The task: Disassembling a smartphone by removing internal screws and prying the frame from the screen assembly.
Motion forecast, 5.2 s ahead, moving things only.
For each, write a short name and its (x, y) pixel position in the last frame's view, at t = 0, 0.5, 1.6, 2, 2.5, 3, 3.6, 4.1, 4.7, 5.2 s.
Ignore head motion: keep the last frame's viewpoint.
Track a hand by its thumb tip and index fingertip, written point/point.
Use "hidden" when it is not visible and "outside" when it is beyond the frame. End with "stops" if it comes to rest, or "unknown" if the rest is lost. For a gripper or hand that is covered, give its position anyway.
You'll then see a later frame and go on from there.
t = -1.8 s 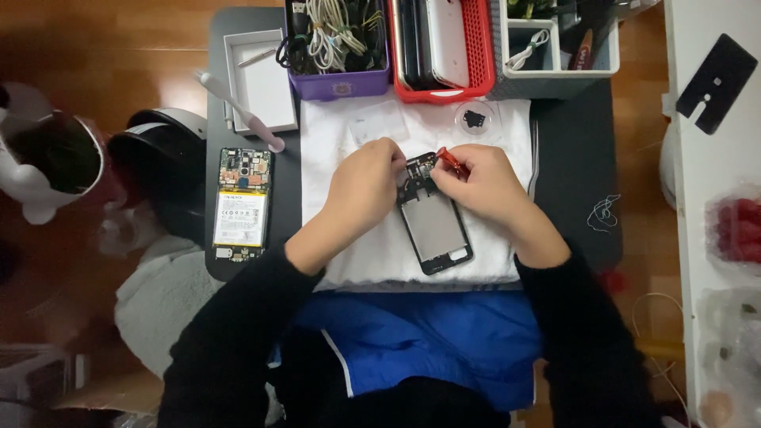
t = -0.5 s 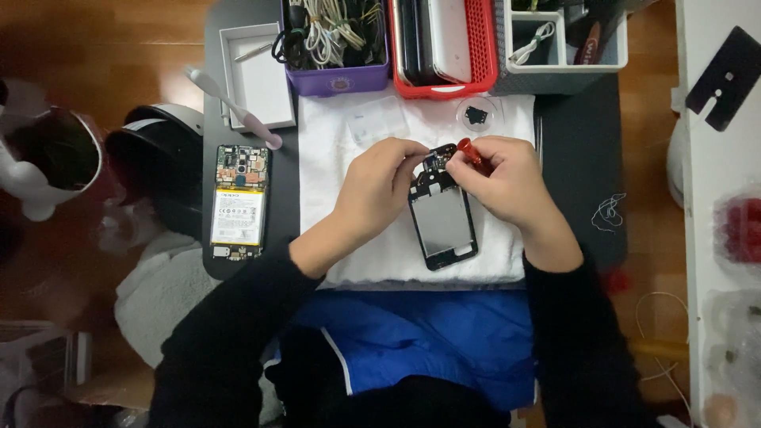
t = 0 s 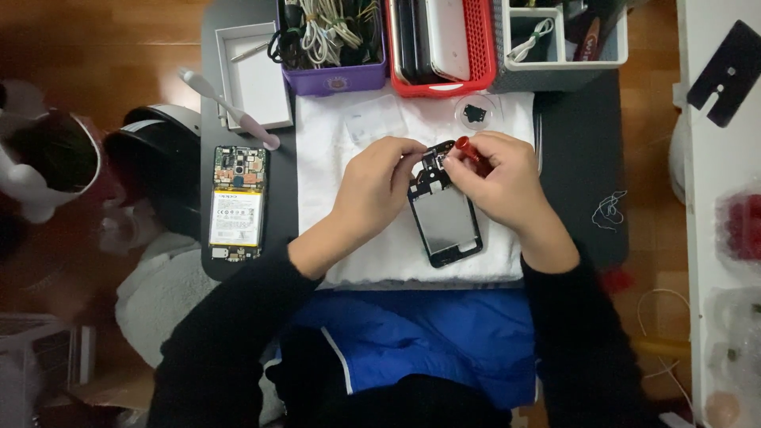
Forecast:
red precision screwdriver: (470, 152) (481, 152) (483, 152) (480, 154) (480, 153) (484, 153) (484, 156) (484, 157) (483, 151) (492, 135)
left hand: (414, 155)/(422, 151) (420, 159)/(431, 154) (422, 163)/(433, 155) (421, 163)/(433, 157) (420, 164)/(432, 156) (424, 167)/(437, 159) (424, 168)/(437, 161) (425, 165)/(437, 161) (423, 163)/(432, 153) (426, 160)/(438, 150)
right hand: (450, 157)/(457, 167) (457, 164)/(461, 171) (454, 163)/(457, 165) (456, 165)/(459, 171) (457, 166)/(459, 171) (458, 167)/(463, 172) (461, 171)/(466, 179) (460, 170)/(464, 174) (451, 167)/(458, 159) (473, 135)/(475, 138)

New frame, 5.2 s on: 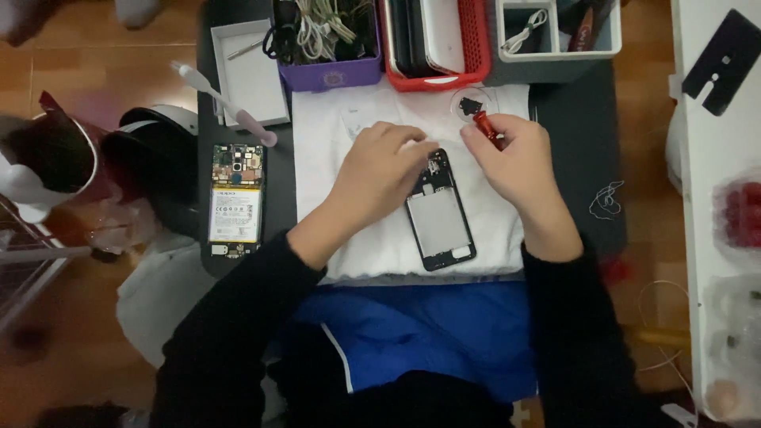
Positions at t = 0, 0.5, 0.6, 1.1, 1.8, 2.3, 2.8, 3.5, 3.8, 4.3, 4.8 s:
red precision screwdriver: (487, 128) (504, 116) (495, 129) (437, 112) (410, 121) (407, 122) (415, 115) (427, 105) (433, 102) (439, 105) (440, 105)
left hand: (423, 154)/(434, 143) (424, 178)/(433, 166) (402, 137)/(416, 124) (376, 140)/(376, 123) (370, 115)/(378, 108) (371, 114)/(379, 108) (369, 113)/(383, 105) (376, 115)/(385, 106) (386, 128)/(388, 106) (387, 122)/(392, 116) (387, 121)/(389, 116)
right hand: (469, 129)/(471, 132) (489, 111)/(472, 127) (491, 112)/(467, 125) (433, 99)/(427, 128) (400, 112)/(396, 123) (396, 115)/(393, 123) (418, 106)/(405, 117) (431, 97)/(418, 108) (447, 91)/(424, 99) (446, 97)/(424, 104) (453, 94)/(428, 102)

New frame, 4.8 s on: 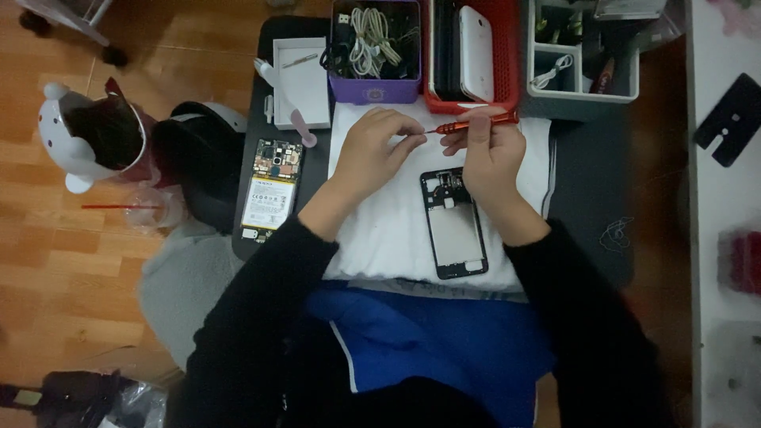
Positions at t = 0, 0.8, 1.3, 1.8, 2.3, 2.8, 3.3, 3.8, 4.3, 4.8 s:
red precision screwdriver: (471, 124) (467, 129) (480, 133) (489, 148) (485, 147) (484, 146) (485, 146) (483, 147) (475, 155) (466, 158)
left hand: (421, 133)/(424, 130) (422, 138)/(422, 133) (423, 156)/(417, 145) (428, 172)/(421, 172) stops
right hand: (485, 115)/(460, 121) (467, 125)/(452, 127) (481, 119)/(467, 139) (482, 140)/(474, 155) (476, 139)/(467, 154) (473, 141)/(467, 156) (472, 141)/(469, 153) (472, 141)/(467, 155) (450, 155)/(463, 118) (465, 143)/(460, 112)

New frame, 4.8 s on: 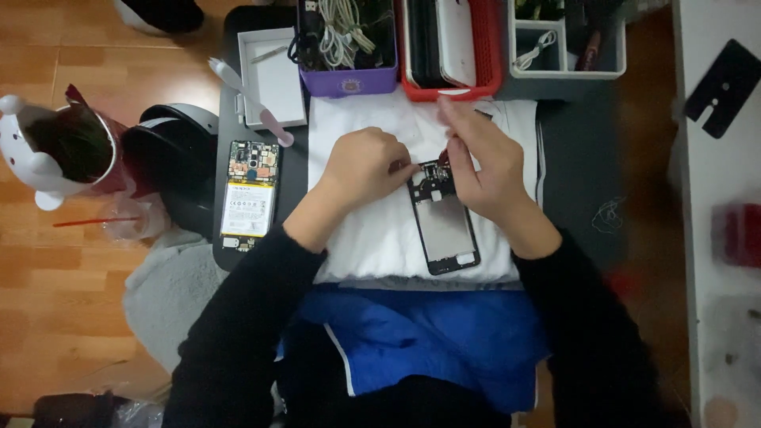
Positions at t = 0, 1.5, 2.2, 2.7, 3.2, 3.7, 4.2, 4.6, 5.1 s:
red precision screwdriver: (448, 151) (444, 152) (454, 140) (446, 129) (454, 144) (459, 140) (440, 148) (431, 153) (447, 142)
left hand: (408, 168)/(402, 164) (408, 168)/(403, 164) (407, 169)/(402, 164) (407, 168)/(402, 164) (406, 170)/(402, 165) (384, 131)/(389, 108) (383, 156)/(396, 112) stops
right hand: (446, 135)/(438, 102) (435, 141)/(434, 120) (441, 141)/(436, 101) (435, 145)/(418, 123) (430, 149)/(438, 118) (433, 148)/(441, 134) (430, 146)/(432, 141) (420, 150)/(421, 146) (440, 138)/(438, 138)

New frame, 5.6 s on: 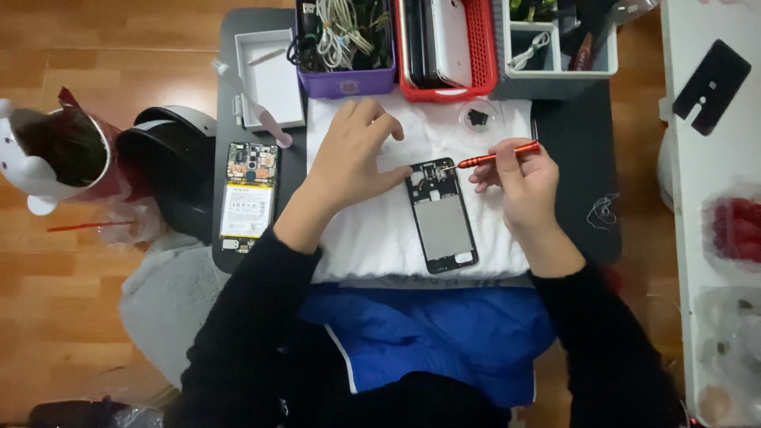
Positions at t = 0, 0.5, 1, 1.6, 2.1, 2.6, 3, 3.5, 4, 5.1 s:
red precision screwdriver: (495, 156) (495, 168) (494, 167) (496, 166) (497, 166) (497, 167) (498, 165) (496, 165) (496, 164) (459, 162)
left hand: (403, 168)/(398, 137) (398, 177)/(394, 154) stops
right hand: (505, 142)/(494, 152) (503, 154)/(494, 162) (502, 156)/(493, 162) (504, 154)/(495, 163) (505, 154)/(496, 162) (505, 154)/(496, 162) (507, 152)/(497, 163) (502, 150)/(494, 160) (501, 151)/(496, 160) (456, 162)/(442, 129)

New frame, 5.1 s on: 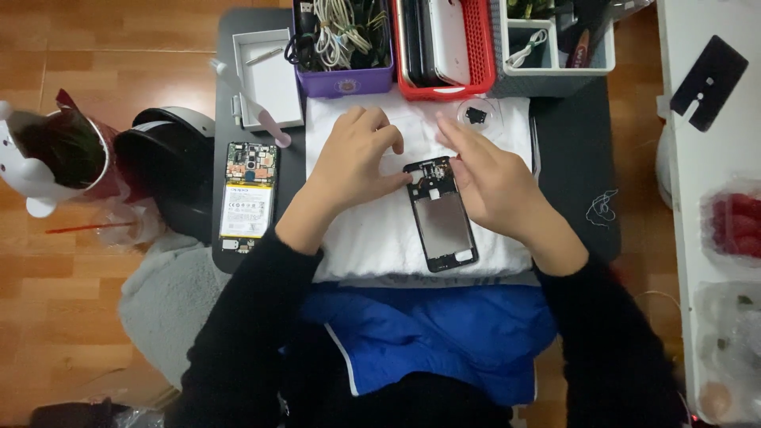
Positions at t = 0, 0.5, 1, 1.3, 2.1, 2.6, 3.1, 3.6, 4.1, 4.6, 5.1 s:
red precision screwdriver: (458, 158) (455, 157) (453, 157) (451, 156) (464, 159) (471, 161) (484, 158) (483, 158) (506, 188) (449, 221) (456, 215)
phone screen assembly with battery: (247, 199) (247, 199) (247, 199) (247, 199) (247, 199) (247, 199) (247, 199) (247, 199) (248, 204) (239, 216) (251, 228)
left hand: (400, 175)/(395, 150) (400, 175)/(394, 152) (401, 177)/(396, 152) (400, 176)/(395, 152) (402, 177)/(395, 151) (396, 161)/(401, 141) (393, 164)/(399, 150) (390, 234)/(393, 202) (266, 242)/(209, 216) (253, 255)/(196, 235) (273, 281)/(210, 254)
right hand: (455, 159)/(440, 126) (443, 158)/(436, 125) (445, 154)/(444, 130) (454, 153)/(440, 119) (445, 151)/(453, 136) (448, 149)/(466, 139) (441, 144)/(479, 153) (435, 148)/(475, 171) (471, 169)/(493, 163) (415, 241)/(471, 186) (416, 241)/(470, 195)

